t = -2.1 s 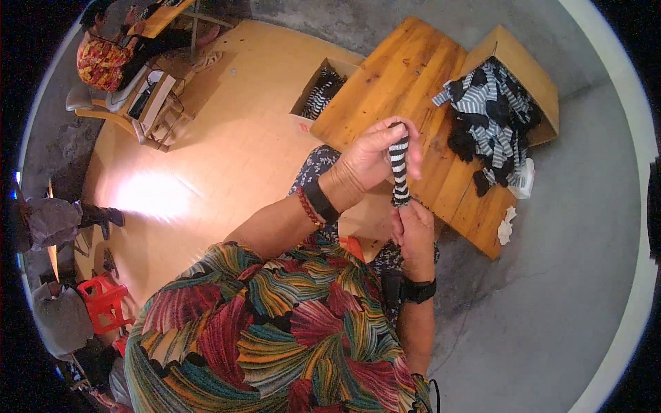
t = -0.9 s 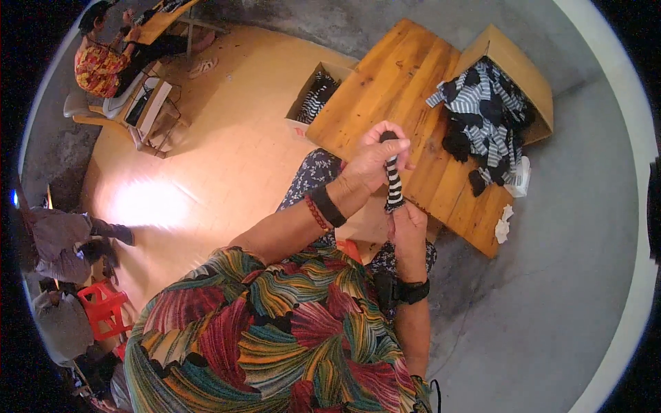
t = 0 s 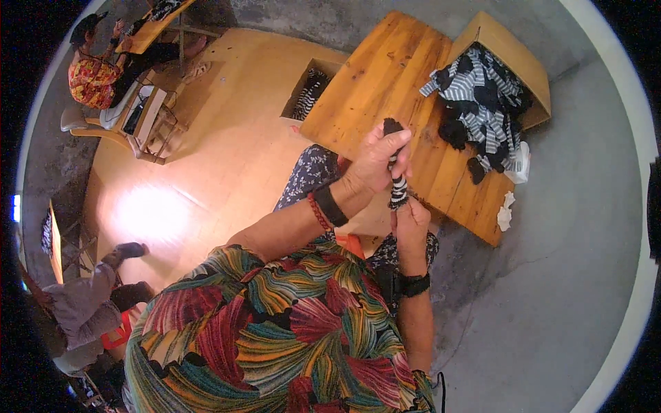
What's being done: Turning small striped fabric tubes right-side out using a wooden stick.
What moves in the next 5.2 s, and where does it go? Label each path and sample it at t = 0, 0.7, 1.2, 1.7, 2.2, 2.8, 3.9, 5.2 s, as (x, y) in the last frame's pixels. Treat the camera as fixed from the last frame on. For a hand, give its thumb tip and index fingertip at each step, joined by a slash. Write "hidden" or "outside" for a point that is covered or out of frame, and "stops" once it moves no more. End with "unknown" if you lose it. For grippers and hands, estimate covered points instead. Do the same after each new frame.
black-and-white striped fabric tube with black end: (398, 168) (396, 162) (402, 165) (401, 173) (408, 171) (410, 178) (404, 177) (392, 162)
left hand: (405, 133)/(404, 136) (400, 121)/(403, 116) (402, 125)/(420, 120) (419, 143)/(415, 114) (406, 117)/(426, 126) (423, 152)/(428, 148) (416, 140)/(416, 146) (388, 113)/(405, 127)
right hand: (399, 197)/(392, 206) (400, 201)/(393, 210) (402, 199)/(394, 211) (399, 202)/(391, 211) (399, 210)/(392, 224) (397, 201)/(389, 215) (402, 212)/(394, 221) (397, 192)/(391, 205)

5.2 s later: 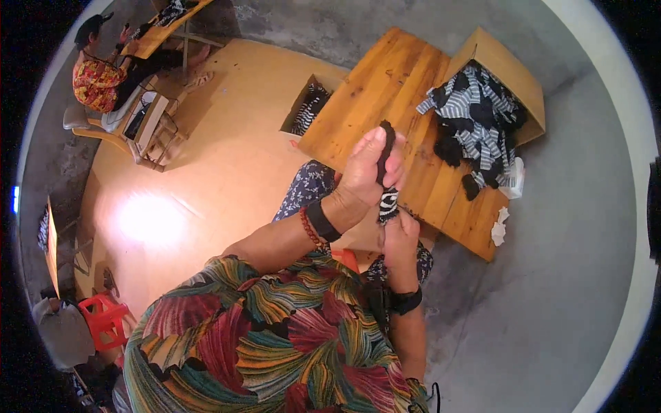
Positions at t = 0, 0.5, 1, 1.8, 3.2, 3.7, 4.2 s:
black-and-white striped fabric tube with black end: (385, 180) (390, 191) (395, 193) (385, 192) (399, 192) stops
left hand: (382, 131)/(398, 145) (388, 143)/(395, 158) (393, 131)/(411, 142) (385, 133)/(400, 144) (412, 159)/(417, 149) (393, 138)/(407, 146) (399, 153)/(409, 159)
right hand: (389, 209)/(384, 221) (387, 218)/(379, 232) (401, 221)/(394, 233) (385, 223)/(378, 237) (395, 219)/(385, 232) (393, 221)/(386, 236) (387, 217)/(380, 234)

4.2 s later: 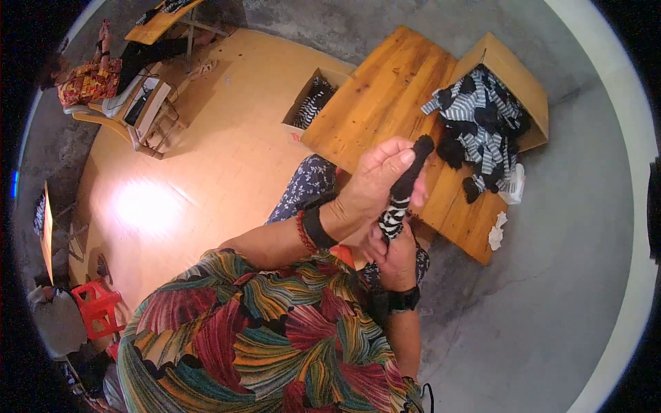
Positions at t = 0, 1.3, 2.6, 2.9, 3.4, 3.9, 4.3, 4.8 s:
black-and-white striped fabric tube with black end: (403, 191) (393, 190) (395, 218) (408, 206) (407, 216) (406, 200) (410, 202) (405, 195)
left hand: (410, 153)/(419, 160) (390, 132)/(407, 152) (416, 200)/(413, 209) (411, 167)/(420, 159) (421, 205)/(421, 198) (415, 183)/(415, 180) (416, 181)/(416, 191) (412, 169)/(413, 177)
right hand: (392, 216)/(384, 232) (393, 220)/(386, 228) (409, 246)/(409, 256) (407, 245)/(403, 259) (409, 249)/(401, 264) (406, 236)/(399, 253) (411, 243)/(402, 259) (405, 239)/(397, 258)

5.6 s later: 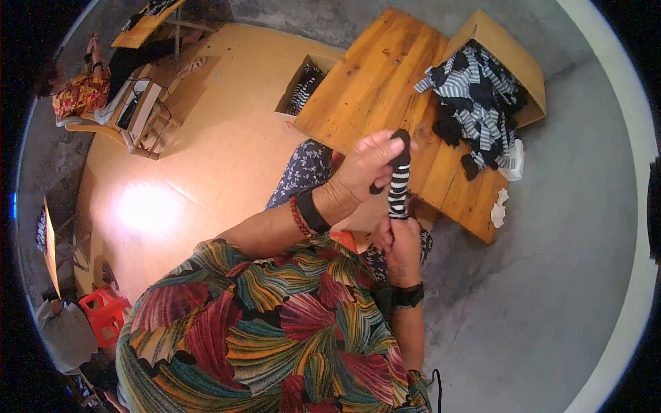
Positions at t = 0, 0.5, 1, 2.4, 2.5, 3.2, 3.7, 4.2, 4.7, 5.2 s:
black-and-white striped fabric tube with black end: (400, 173) (404, 174) (412, 178) (415, 196) (412, 181) (416, 177) (412, 196) (408, 188) (409, 201) (425, 186)
left hand: (402, 143)/(413, 155) (413, 155)/(417, 157) (419, 158)/(417, 160) (435, 169)/(431, 176) (427, 156)/(426, 166) (424, 150)/(425, 162) (431, 173)/(430, 187) (416, 159)/(419, 161) (426, 171)/(421, 181) (419, 156)/(426, 147)
right hand: (395, 217)/(390, 234) (393, 211)/(387, 231) (416, 217)/(405, 224) (394, 216)/(390, 238) (401, 212)/(395, 230) (411, 214)/(404, 226) (391, 223)/(390, 244) (411, 223)/(406, 231) (401, 224)/(396, 240) (416, 224)/(405, 218)

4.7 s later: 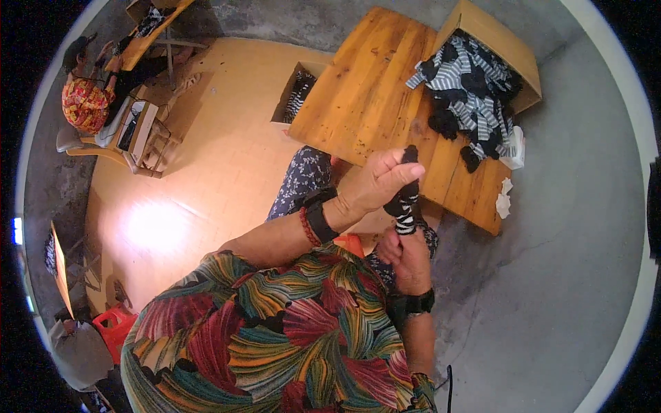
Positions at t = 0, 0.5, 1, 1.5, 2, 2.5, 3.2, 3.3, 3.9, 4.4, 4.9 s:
black-and-white striped fabric tube with black end: (405, 198) (420, 181) (415, 183) (417, 184) (410, 185) (401, 182) (416, 171) (418, 172) (409, 181) (415, 191) (416, 173)
left hand: (418, 165)/(415, 177) (408, 151)/(416, 141) (413, 145)/(416, 147) (411, 151)/(415, 152) (408, 146)/(412, 156) (404, 148)/(412, 156) (417, 137)/(419, 145) (416, 140)/(419, 148) (411, 138)/(416, 135) (428, 147)/(430, 160) (406, 128)/(415, 140)
right hand: (401, 223)/(396, 240) (416, 221)/(404, 217) (417, 226)/(411, 237) (413, 220)/(403, 214) (413, 225)/(409, 236) (392, 213)/(390, 238) (418, 210)/(410, 215) (419, 208)/(414, 211) (411, 217)/(405, 233) (396, 216)/(391, 240) (427, 210)/(422, 212)

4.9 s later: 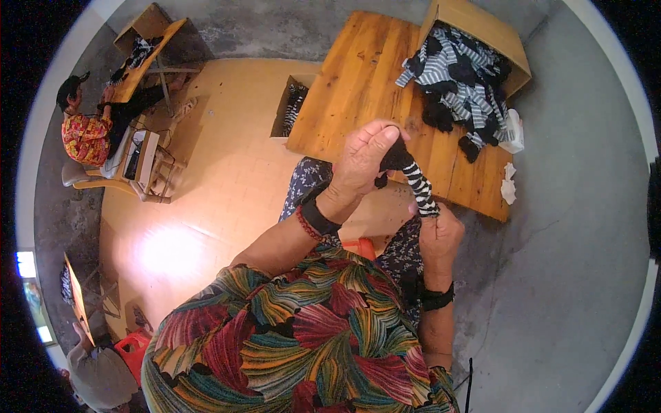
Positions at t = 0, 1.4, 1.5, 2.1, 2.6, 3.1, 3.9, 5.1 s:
black-and-white striped fabric tube with black end: (410, 170) (390, 166) (391, 167) (388, 165) (387, 198) (392, 181) (413, 205) (391, 214)
thin dark wooden stick: hidden hidden hidden hidden hidden (462, 204) (451, 148) (418, 148)
left hand: (392, 128)/(403, 138) (370, 132)/(384, 134) (371, 132)/(385, 135) (377, 129)/(388, 141) (388, 157)/(381, 171) (362, 121)/(388, 164) (402, 196)/(406, 191) (397, 192)/(406, 182)
right hand: (427, 205)/(424, 208) (408, 203)/(406, 211) (409, 203)/(407, 209) (397, 205)/(396, 221) (429, 223)/(444, 230) (465, 229)/(461, 242) (426, 181)/(424, 179) (408, 185)/(399, 191)

